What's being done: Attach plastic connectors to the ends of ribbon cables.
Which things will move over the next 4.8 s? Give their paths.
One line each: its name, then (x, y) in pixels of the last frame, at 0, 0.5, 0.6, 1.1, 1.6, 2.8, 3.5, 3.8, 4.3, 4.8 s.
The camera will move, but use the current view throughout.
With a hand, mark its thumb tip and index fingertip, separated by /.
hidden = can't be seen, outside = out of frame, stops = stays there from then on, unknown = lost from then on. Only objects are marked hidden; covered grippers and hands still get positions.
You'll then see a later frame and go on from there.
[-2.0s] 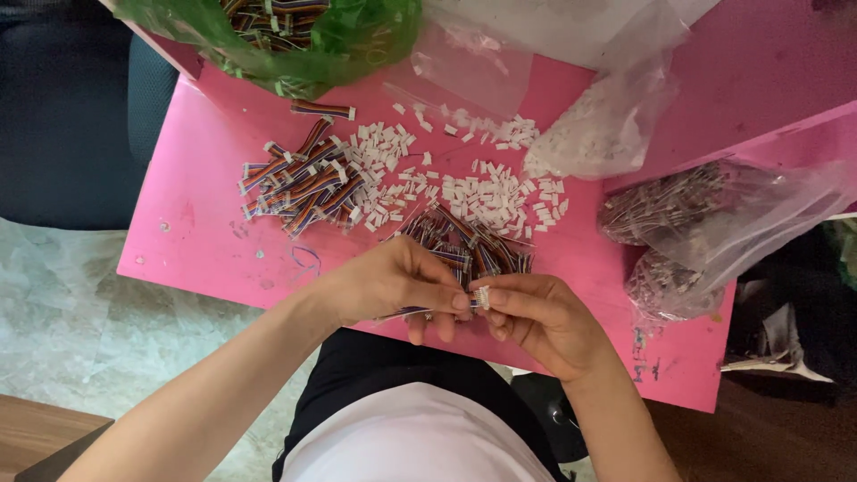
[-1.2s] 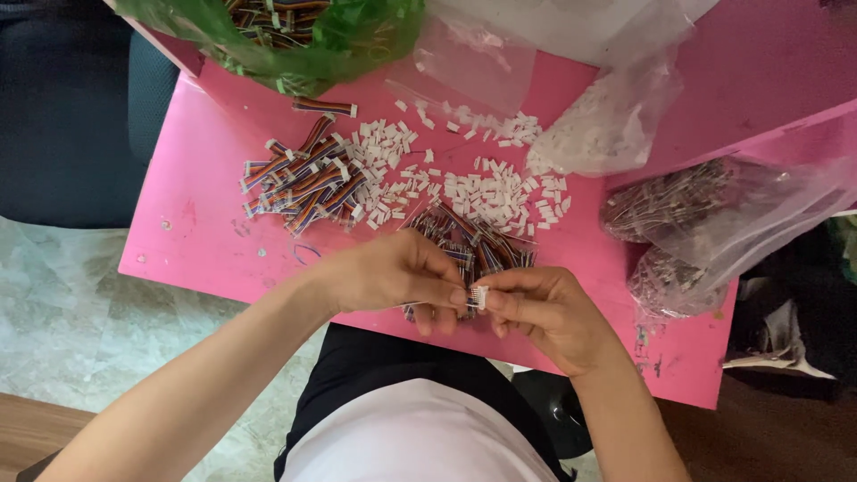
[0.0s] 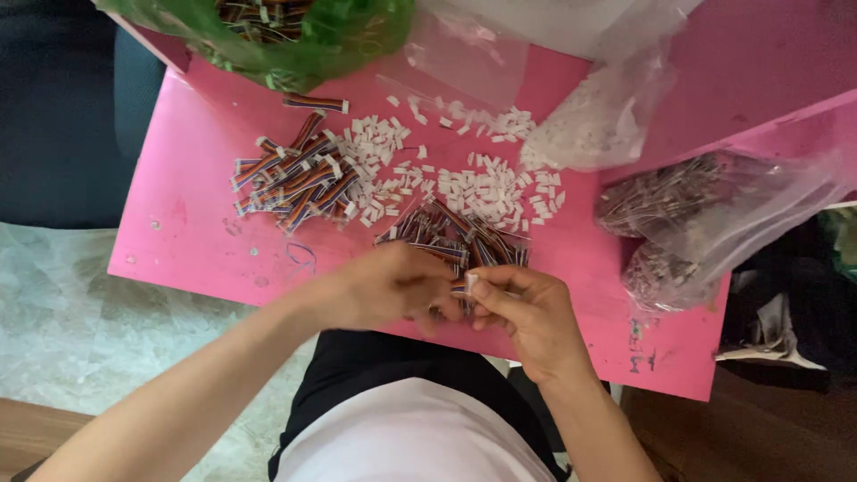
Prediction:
multicolored ribbon cable: (437, 288) (432, 286) (429, 287) (425, 279) (425, 275) (434, 264) (310, 168) stops
white plastic connector: (471, 284) (470, 282) (464, 282) (459, 279) (459, 277) (462, 266) (341, 175) stops
multicolored ribbon cable: hidden hidden hidden hidden hidden hidden (463, 225) (468, 226) (475, 225) (448, 266)
left hand: (449, 290)/(453, 307) (451, 282)/(447, 298) (442, 287)/(448, 305) (439, 286)/(434, 299) (439, 290)/(435, 281) (441, 278)/(433, 273) (405, 215)/(406, 203) (465, 244)/(478, 243) (468, 252)/(472, 255) (471, 253)/(485, 263)
right hand: (481, 287)/(473, 276) (478, 286)/(469, 276) (477, 285)/(468, 275) (470, 286)/(462, 275) (468, 281)/(460, 270) (470, 273)/(464, 262) (477, 241)/(481, 238) (493, 249)/(492, 250) (501, 264)/(485, 277) (508, 274)/(505, 291)

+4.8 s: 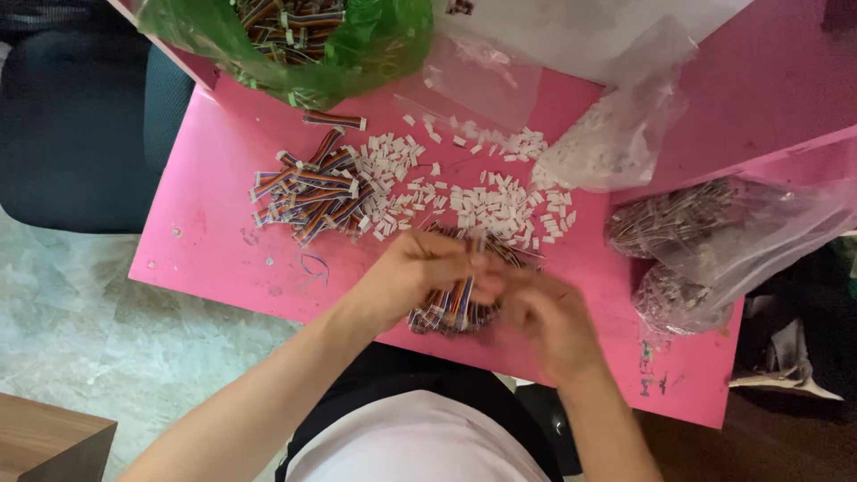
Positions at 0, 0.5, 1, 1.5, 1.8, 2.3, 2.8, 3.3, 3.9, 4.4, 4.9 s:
multicolored ribbon cable: (453, 274) (441, 302) (436, 316) (424, 328) (422, 325) (437, 318) (434, 309) (437, 299) (431, 302) (441, 286) (452, 283)
white plastic connector: (489, 290) (487, 271) (481, 295) (486, 315) (485, 319) (481, 315) (475, 299) (473, 298) (467, 303) (472, 289) (469, 284)
left hand: (475, 262)/(489, 272) (469, 277)/(484, 288) (467, 310)/(477, 320) (462, 327)/(461, 340) (462, 325)/(461, 338) (463, 324)/(459, 331) (461, 307)/(460, 324) (455, 310)/(451, 313) (449, 310)/(441, 312) (453, 289)/(459, 279) (447, 294)/(454, 276)
right hand: (511, 284)/(508, 300) (505, 289)/(483, 246) (499, 289)/(481, 288) (503, 318)/(488, 303) (503, 320)/(486, 309) (501, 315)/(485, 305) (482, 306)/(476, 292) (480, 303)/(475, 291) (472, 308)/(468, 297) (479, 294)/(472, 286) (479, 290)/(472, 280)

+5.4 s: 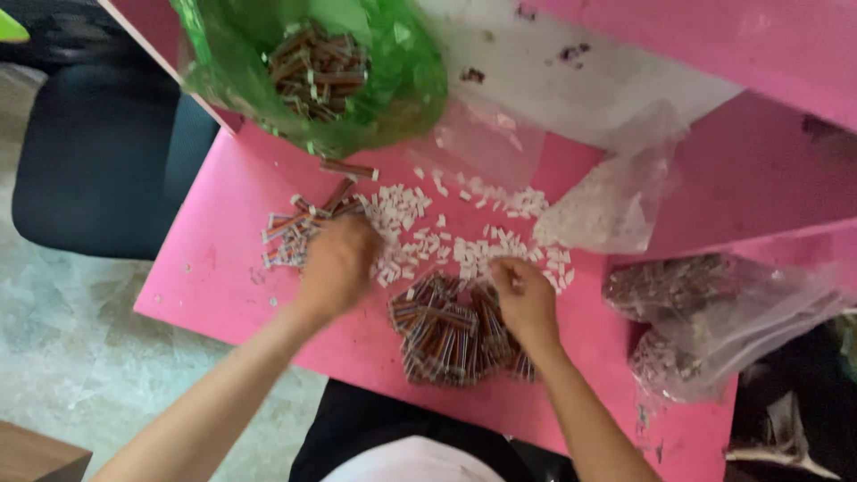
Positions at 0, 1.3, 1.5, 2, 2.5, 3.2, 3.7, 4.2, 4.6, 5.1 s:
multicolored ribbon cable: hidden (463, 286) (462, 287) (454, 279) (467, 359) (442, 359) (442, 368) (439, 370) (443, 369) (424, 365)
handful of white connectors: (499, 253) (526, 261) (521, 283) hidden hidden (509, 343) (497, 359) (495, 364) (512, 370) (519, 375)
white plastic connector: hidden hidden hidden hidden hidden (478, 330) (480, 347) stops
left hand: (370, 254)/(375, 245) (445, 286)/(452, 286) (444, 290)/(455, 284) (466, 305)/(476, 302) (478, 341)/(490, 349) (462, 339)/(475, 354) (466, 360)/(480, 372) (466, 352)/(475, 368) (469, 363)/(473, 377) (459, 359)/(462, 371)
right hand: (491, 270)/(490, 261) (538, 228)/(520, 230) (508, 246)/(497, 249) (464, 314)/(463, 332) (496, 307)/(481, 325) (514, 311)/(481, 309) (489, 313)/(479, 322) (478, 323)/(450, 324) (491, 339)/(461, 326) (497, 348)/(478, 339)

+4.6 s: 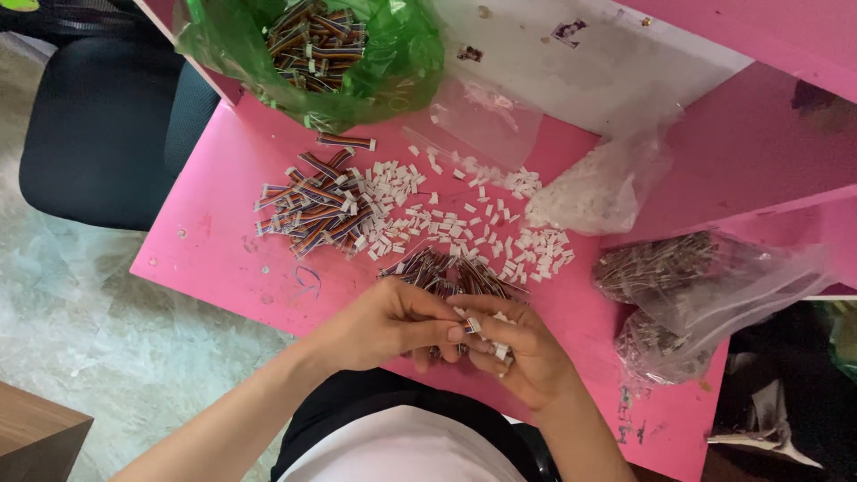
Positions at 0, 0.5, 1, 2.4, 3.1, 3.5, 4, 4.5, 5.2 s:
multicolored ribbon cable: (431, 339) (412, 334) (423, 324) (438, 313) (442, 307) (438, 302) (426, 304) (393, 223) (393, 223)
handful of white connectors: (498, 341) (505, 346) (512, 338) (511, 323) (509, 325) (507, 313) (495, 319) (533, 324) (490, 337)
white plastic connector: (473, 325) (467, 322) (465, 318) (469, 306) (466, 304) (464, 300) (456, 308) (404, 248) (404, 248)
left hand: (456, 333)/(460, 348) (446, 328)/(449, 341) (449, 326)/(445, 335) (450, 302)/(452, 314) (449, 302)/(440, 315) (449, 312)/(444, 327) (436, 318)/(434, 318) (438, 312)/(423, 306) (467, 319)/(455, 320)
right hand: (480, 313)/(452, 301) (485, 322)/(467, 313) (483, 319)/(469, 306) (472, 314)/(467, 298) (480, 311)/(472, 298) (472, 311)/(466, 298) (458, 313)/(454, 301) (528, 281)/(507, 291) (459, 333)/(459, 342)

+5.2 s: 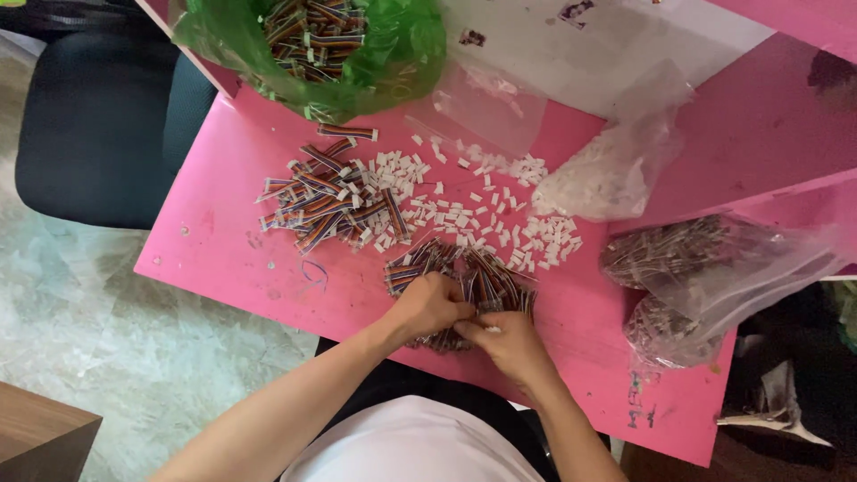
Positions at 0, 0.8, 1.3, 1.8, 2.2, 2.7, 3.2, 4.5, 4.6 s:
handful of white connectors: (493, 329) (510, 323) (511, 328) (523, 320) (509, 312) (512, 335) (524, 334) (522, 310) (521, 311)
multicolored ribbon cable: (467, 297) (471, 281) (464, 293) (455, 320) (434, 334) (431, 330) (414, 325) stops
white plastic connector: hidden hidden hidden hidden (479, 291) (476, 303) (475, 312) stops
left hand: (470, 312)/(458, 313) (464, 302)/(459, 307) (456, 265)/(474, 268) (482, 291)/(491, 309) (460, 308)/(472, 323) (462, 313)/(472, 325) (454, 317)/(460, 332) (453, 314)/(454, 328) (452, 317)/(453, 328)
right hand: (462, 326)/(462, 335) (479, 312)/(473, 314) (477, 321)/(472, 323) (504, 278)/(483, 280) (507, 286)/(485, 279) (489, 294)/(475, 290) (494, 310)/(477, 303) (489, 309)/(475, 298) (487, 309)/(475, 297)

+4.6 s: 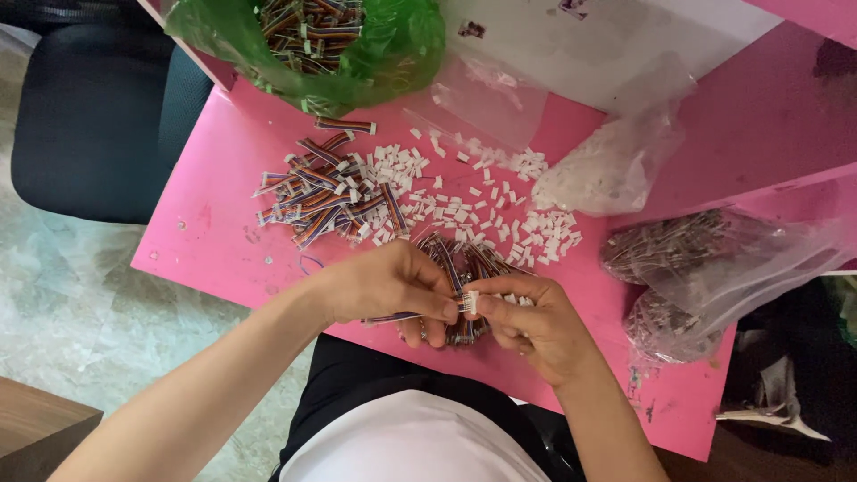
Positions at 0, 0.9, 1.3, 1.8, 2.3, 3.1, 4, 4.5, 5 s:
handful of white connectors: (520, 304) (521, 303) (525, 318) (525, 300) (525, 302) (513, 321) (526, 319) (524, 313) (521, 311)
multicolored ribbon cable: (412, 313) (413, 313) (414, 311) (434, 310) (439, 313) (435, 316) (419, 317) (419, 313) (429, 312)
left hand: (451, 311)/(452, 322) (453, 311)/(450, 321) (453, 307)/(456, 316) (460, 299)/(469, 305) (457, 293)/(468, 296) (458, 302)/(469, 310) (456, 316)/(461, 325) (455, 311)/(457, 320) (455, 314)/(451, 319)

